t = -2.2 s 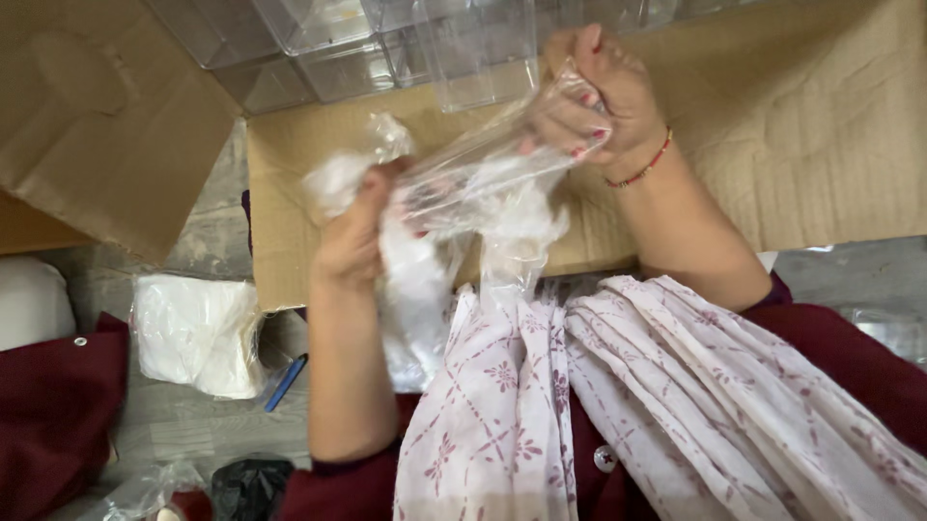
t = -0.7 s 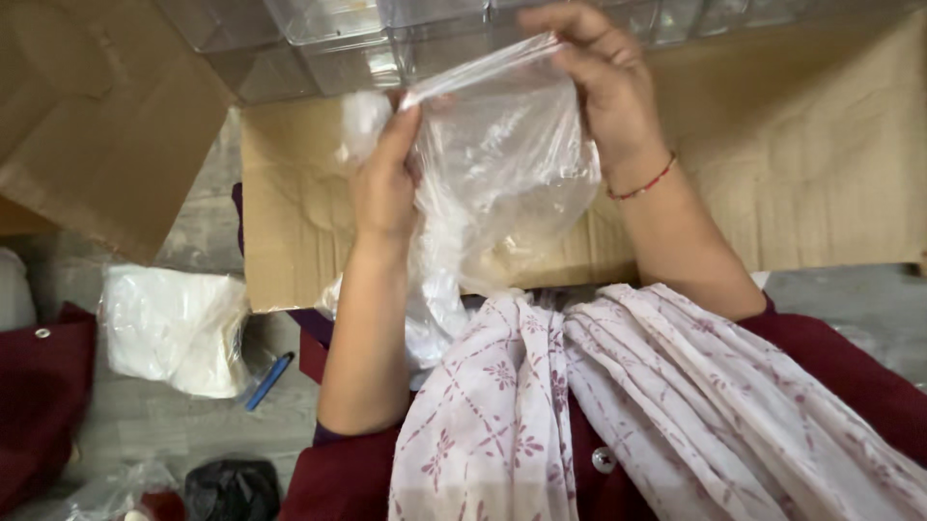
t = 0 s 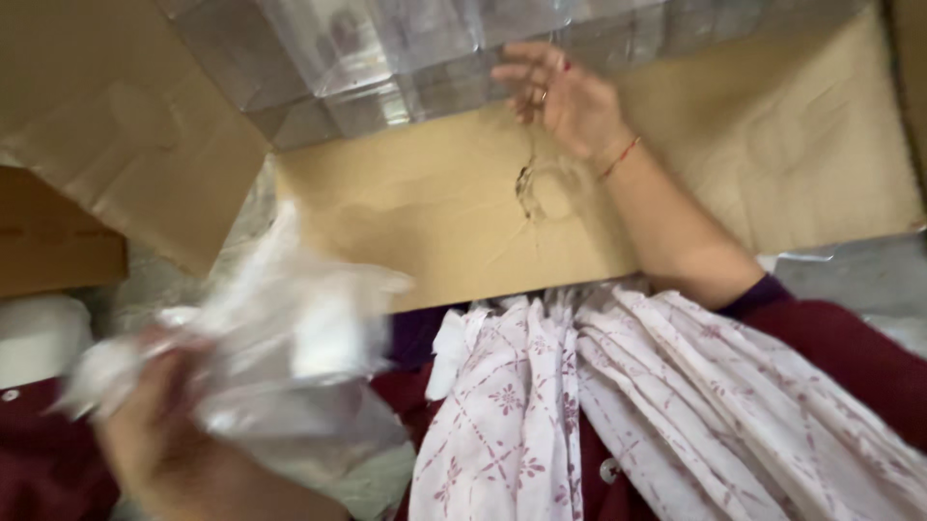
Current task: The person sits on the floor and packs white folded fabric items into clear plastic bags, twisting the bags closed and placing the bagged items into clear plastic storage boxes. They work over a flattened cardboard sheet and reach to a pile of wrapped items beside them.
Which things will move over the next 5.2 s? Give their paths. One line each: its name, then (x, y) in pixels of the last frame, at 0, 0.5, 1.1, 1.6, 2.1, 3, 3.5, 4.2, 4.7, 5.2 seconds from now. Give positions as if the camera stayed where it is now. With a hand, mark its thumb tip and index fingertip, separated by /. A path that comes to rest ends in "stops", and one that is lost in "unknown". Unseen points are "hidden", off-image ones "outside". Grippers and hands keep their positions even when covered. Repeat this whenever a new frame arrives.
bundle of clear plastic bags: (239, 333) (203, 310) (477, 211) (488, 219) (442, 221) (484, 199) (497, 199) (455, 239) (497, 205) (503, 203)
clear plastic box: (319, 384) (268, 401) hidden hidden hidden hidden hidden hidden hidden hidden
left hand: (157, 348)/(172, 328) (182, 283)/(189, 287) (430, 83)/(459, 54) (467, 118)/(487, 89) (388, 131)/(390, 101) (454, 135)/(448, 119) (511, 154)/(489, 134) (364, 151)/(345, 129) (450, 126)/(434, 110) (457, 115)/(452, 104)
right hand: (573, 66)/(515, 49) (531, 83)/(509, 70) (532, 21)/outside unknown

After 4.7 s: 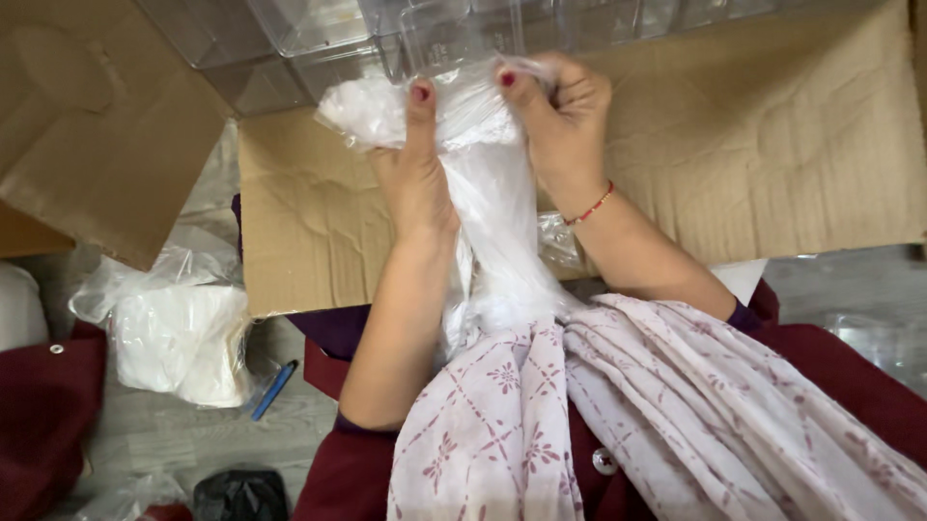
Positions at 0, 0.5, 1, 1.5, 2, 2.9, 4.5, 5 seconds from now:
bundle of clear plastic bags: (478, 181) (485, 178) (478, 187) (457, 206) (486, 155) (184, 318) (450, 186) (460, 189)
clear plastic box: (463, 43) (463, 43) (463, 43) (463, 43) (480, 39) (290, 337) hidden hidden
left hand: (429, 93)/(412, 72) (438, 80)/(433, 66) (445, 79)/(429, 48) (375, 111)/(422, 104) (409, 34)/(416, 23) (126, 330)/(123, 312) (409, 122)/(426, 72) (431, 119)/(448, 69)
right hand: (505, 78)/(498, 75) (533, 49)/(530, 50) (526, 45)/(528, 43) outside/(597, 47) outside (558, 26)/(463, 22) unknown

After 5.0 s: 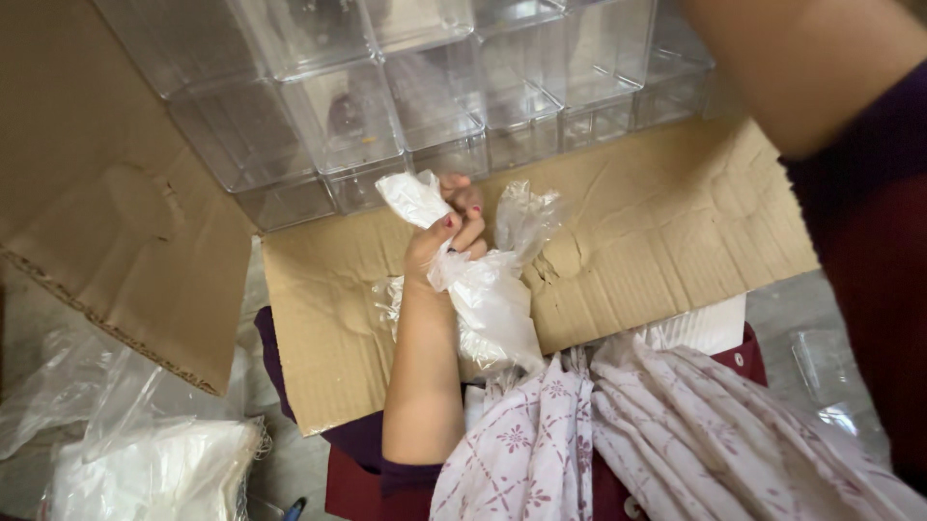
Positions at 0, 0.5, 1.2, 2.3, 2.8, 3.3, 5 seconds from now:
bundle of clear plastic bags: (481, 282) (479, 282) (494, 253) (494, 274) (494, 275) (469, 307) (83, 413)
clear plastic box: hidden (580, 62) (481, 132) (454, 146) (454, 146) (454, 146) outside
left hand: (449, 223)/(459, 181) (451, 224)/(465, 177) (441, 174)/(441, 149) (456, 193)/(413, 173) (450, 193)/(443, 183) (398, 217)/(393, 197) (61, 408)/(37, 454)

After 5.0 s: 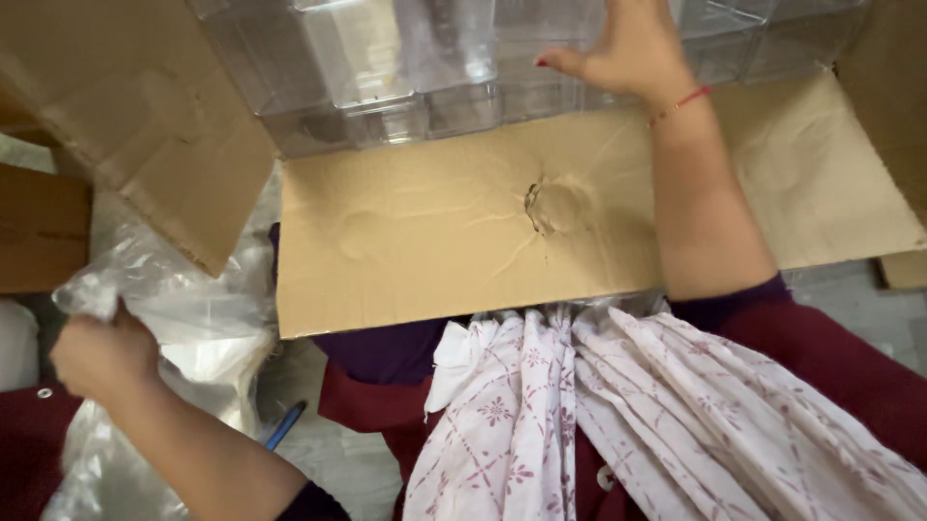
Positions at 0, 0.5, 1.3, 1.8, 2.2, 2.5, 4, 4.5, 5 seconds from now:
bundle of clear plastic bags: (138, 304) (430, 219) (482, 218) (472, 236) (473, 240) (458, 251) (193, 334) (123, 292) (398, 251)
clear plastic box: (550, 29) (454, 85) (460, 96) (460, 96) (460, 96) (460, 96) (301, 375) (63, 438) hidden
left hand: (120, 296)/(101, 329) (426, 165)/(417, 128) (446, 147)/(421, 127) (429, 157)/(426, 149) (412, 163)/(439, 158) (386, 202)/(422, 195) (106, 377)/(113, 356) (103, 304)/(82, 318) (361, 140)/(352, 99)
right hand: (550, 61)/outside (475, 99)/(486, 67) (515, 110)/(522, 110) (511, 130)/(513, 133) (512, 136)/(511, 157) (568, 118)/(564, 136) (506, 71)/(533, 47) (501, 123)/(524, 64) (442, 13)/outside

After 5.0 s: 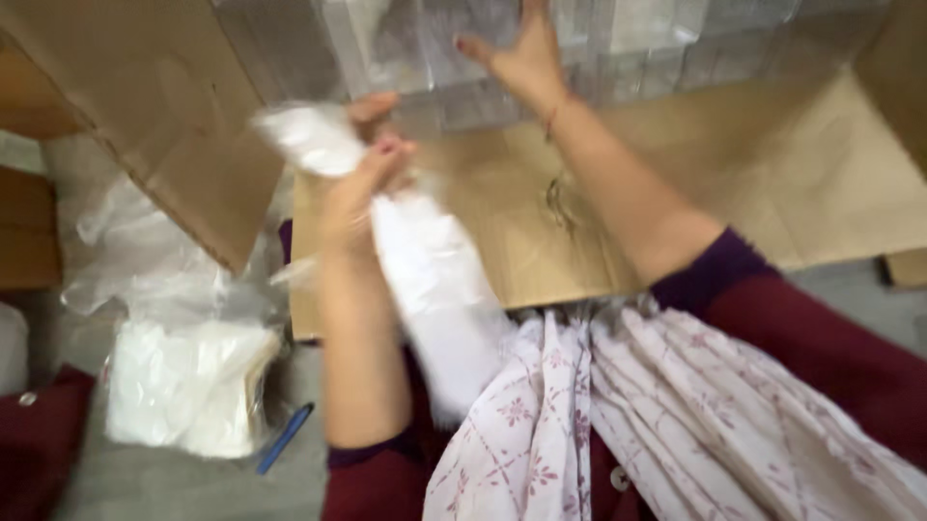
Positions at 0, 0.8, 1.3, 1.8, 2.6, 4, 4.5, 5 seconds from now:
bundle of clear plastic bags: (420, 260) (489, 257) (514, 239) (521, 258) (495, 181) (63, 348) (132, 372) (478, 207)
clear plastic box: (471, 43) (485, 110) (493, 100) (493, 100) (491, 105) outside hidden hidden
left hand: (389, 157)/(379, 116) (439, 180)/(431, 143) (471, 153)/(434, 90) (470, 149)/(438, 116) (424, 83)/(409, 82) (12, 345)/(3, 373) (133, 341)/(71, 281) (436, 149)/(435, 97)
right hand: (459, 33)/outside (517, 93)/(545, 51) (534, 128)/(521, 96) (530, 120)/(528, 111) (544, 49)/(549, 44) (483, 50)/(516, 6) (462, 43)/(487, 26) unknown

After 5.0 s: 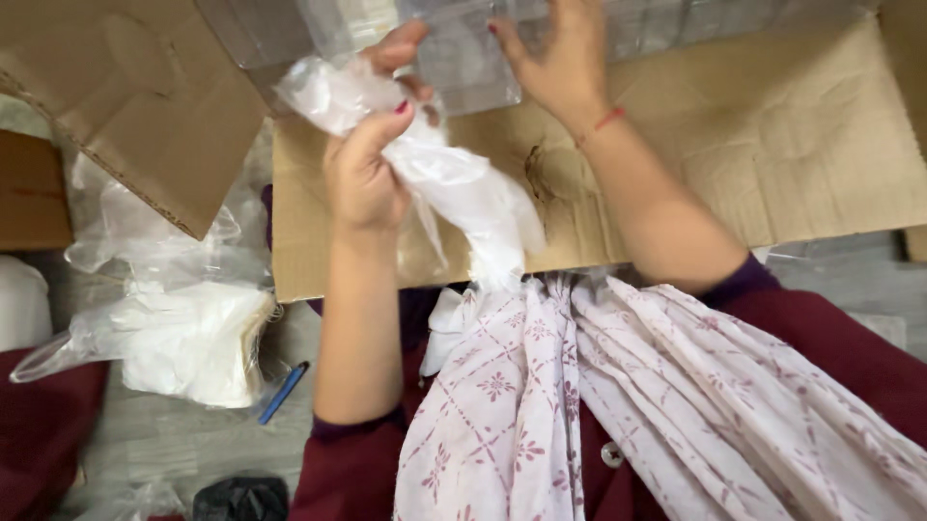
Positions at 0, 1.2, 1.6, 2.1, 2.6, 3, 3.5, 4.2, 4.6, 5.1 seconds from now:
bundle of clear plastic bags: (442, 174) (454, 178) (491, 159) (399, 151) (506, 177) (491, 176) (513, 184) (510, 187) (523, 184) (470, 158)
clear plastic box: hidden (457, 37) (457, 37) (457, 37) (457, 37) (457, 37) (457, 37) (457, 37) (457, 37) (482, 50)
left hand: (396, 114)/(393, 58) (368, 83)/(380, 37) (419, 111)/(430, 94) (284, 87)/(282, 89) (433, 99)/(426, 89) (366, 135)/(416, 85) (464, 110)/(457, 90) (464, 97)/(445, 73) (446, 83)/(483, 92) (407, 50)/(397, 53)

